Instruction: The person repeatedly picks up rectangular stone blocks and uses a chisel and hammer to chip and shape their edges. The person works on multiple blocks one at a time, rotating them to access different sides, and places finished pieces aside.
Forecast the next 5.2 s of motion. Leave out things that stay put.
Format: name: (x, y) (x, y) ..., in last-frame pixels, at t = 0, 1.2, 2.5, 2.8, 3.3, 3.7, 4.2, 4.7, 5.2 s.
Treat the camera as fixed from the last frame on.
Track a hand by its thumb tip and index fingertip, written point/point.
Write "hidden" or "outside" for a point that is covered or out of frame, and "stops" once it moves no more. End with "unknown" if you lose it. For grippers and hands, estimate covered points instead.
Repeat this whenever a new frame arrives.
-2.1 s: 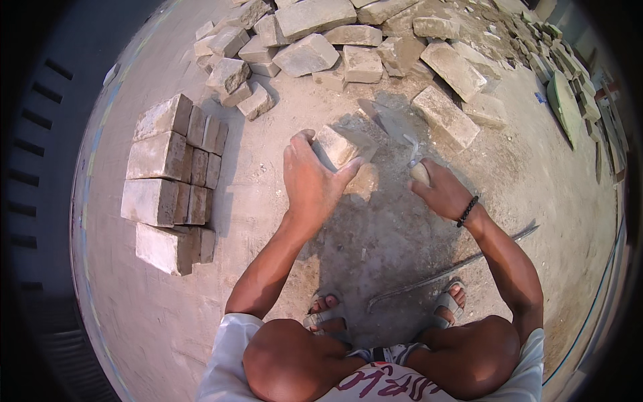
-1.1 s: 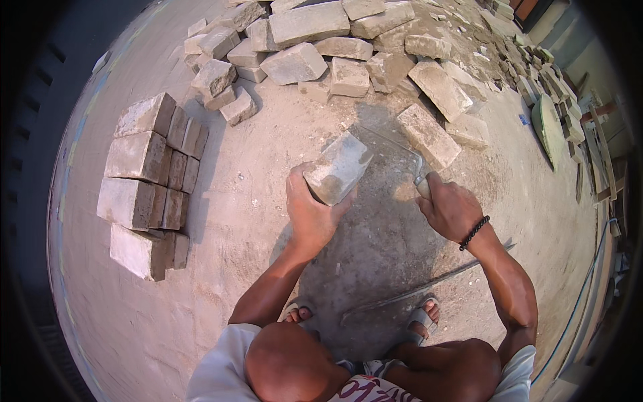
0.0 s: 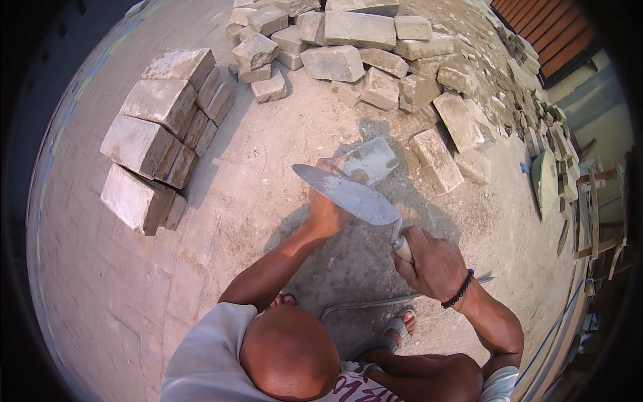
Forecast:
rectangular stone block: (364, 165) (353, 192) (350, 202) (353, 197) (354, 198) (350, 201) (361, 196) (351, 199) (358, 191)
steel trowel with wooden handle: (359, 200) (361, 208) (397, 187) (418, 167) (405, 173) (362, 183) (334, 227) (359, 209) (341, 230)
left hand: (368, 203)/(348, 165) (338, 226)/(312, 194) (339, 232)/(315, 201) (338, 229)/(313, 198) (338, 228)/(314, 200) (337, 228)/(320, 203) (346, 233)/(323, 210) (344, 234)/(321, 211) (335, 243)/(306, 206)
right hand: (404, 249)/(417, 233) (387, 252)/(392, 236) (399, 243)/(409, 230) (416, 223)/(425, 216) (409, 232)/(417, 220) (376, 251)/(381, 233) (361, 271)/(368, 250) (372, 264)/(380, 248) (386, 259)/(392, 242)

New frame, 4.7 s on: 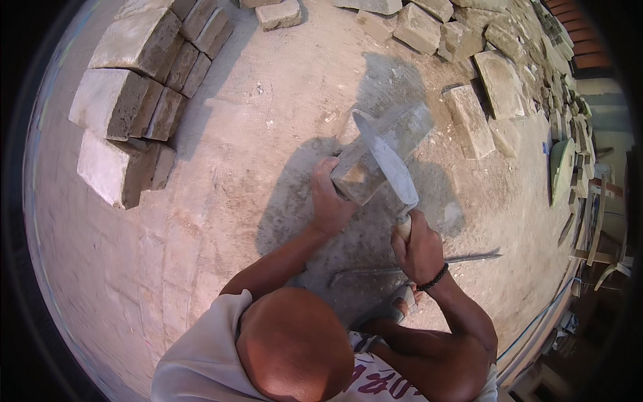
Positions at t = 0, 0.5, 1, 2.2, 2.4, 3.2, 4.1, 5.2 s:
rectangular stone block: (380, 153) (393, 146) (384, 138) (360, 163) (361, 162) (368, 164) (363, 161) (369, 159)
steel trowel with wooden handle: (391, 168) (366, 189) (449, 152) (497, 115) (416, 113) (399, 119) (413, 109) (420, 114)
left hand: (367, 191)/(344, 163) (359, 206)/(328, 160) (362, 181)/(335, 143) (336, 189)/(310, 170) (338, 189)/(312, 171) (342, 186)/(318, 167) (345, 186)/(320, 168) (349, 189)/(324, 167)
right hand: (398, 235)/(410, 217) (412, 229)/(422, 211) (431, 209)/(437, 199) (441, 193)/(452, 174) (420, 187)/(431, 175) (417, 173)/(430, 164) (418, 184)/(431, 176) (425, 181)/(438, 171)

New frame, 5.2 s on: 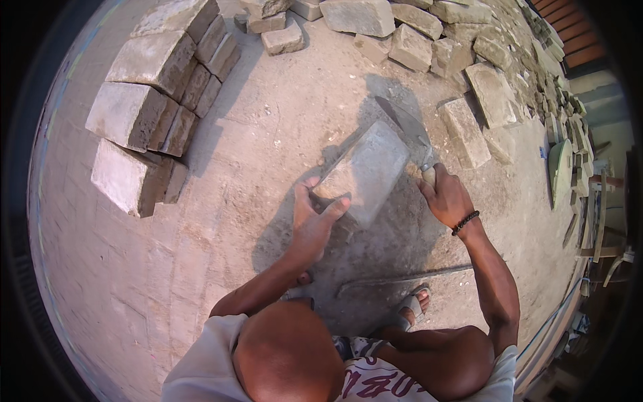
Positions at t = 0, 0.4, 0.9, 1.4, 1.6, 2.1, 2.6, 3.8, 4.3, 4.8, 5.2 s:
rectangular stone block: (363, 173) (359, 175) (360, 176) (369, 176) (378, 181) (376, 127) (352, 171) (328, 183) (336, 184) (330, 180) (330, 181)
steel trowel with wooden handle: (408, 128) (395, 142) (414, 131) (434, 128) (450, 148) (448, 76) (378, 79) (369, 130) (375, 145) (390, 122) (386, 147)
left hand: (345, 201)/(322, 183) (340, 192)/(321, 181) (315, 181)/(329, 180) (351, 172)/(354, 176) (360, 194)/(358, 183) (377, 185)/(353, 146) (348, 217)/(312, 128) (325, 226)/(275, 178) (331, 225)/(283, 175) (324, 227)/(273, 179) (321, 225)/(268, 180)
right hand: (417, 190)/(429, 179) (411, 188)/(424, 180) (415, 202)/(427, 193) (425, 190)/(432, 189) (423, 187)/(420, 185) (413, 126)/(412, 113) (381, 158)/(385, 139) (387, 198)/(397, 190) (391, 192)/(400, 185) (384, 198)/(393, 184) (390, 199)/(400, 187)

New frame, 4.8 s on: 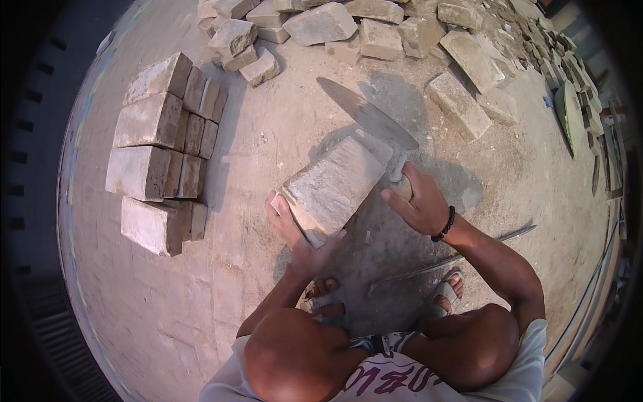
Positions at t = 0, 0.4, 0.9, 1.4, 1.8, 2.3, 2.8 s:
steel trowel with wooden handle: (376, 119) (379, 143) (382, 151) (383, 161) (388, 148) (374, 148) (360, 115)
right hand: (387, 193)/(396, 177) (394, 192)/(404, 178) (400, 206)/(408, 191) (403, 219)/(409, 202) (403, 201)/(411, 186) (393, 192)/(400, 179) (386, 193)/(391, 178)

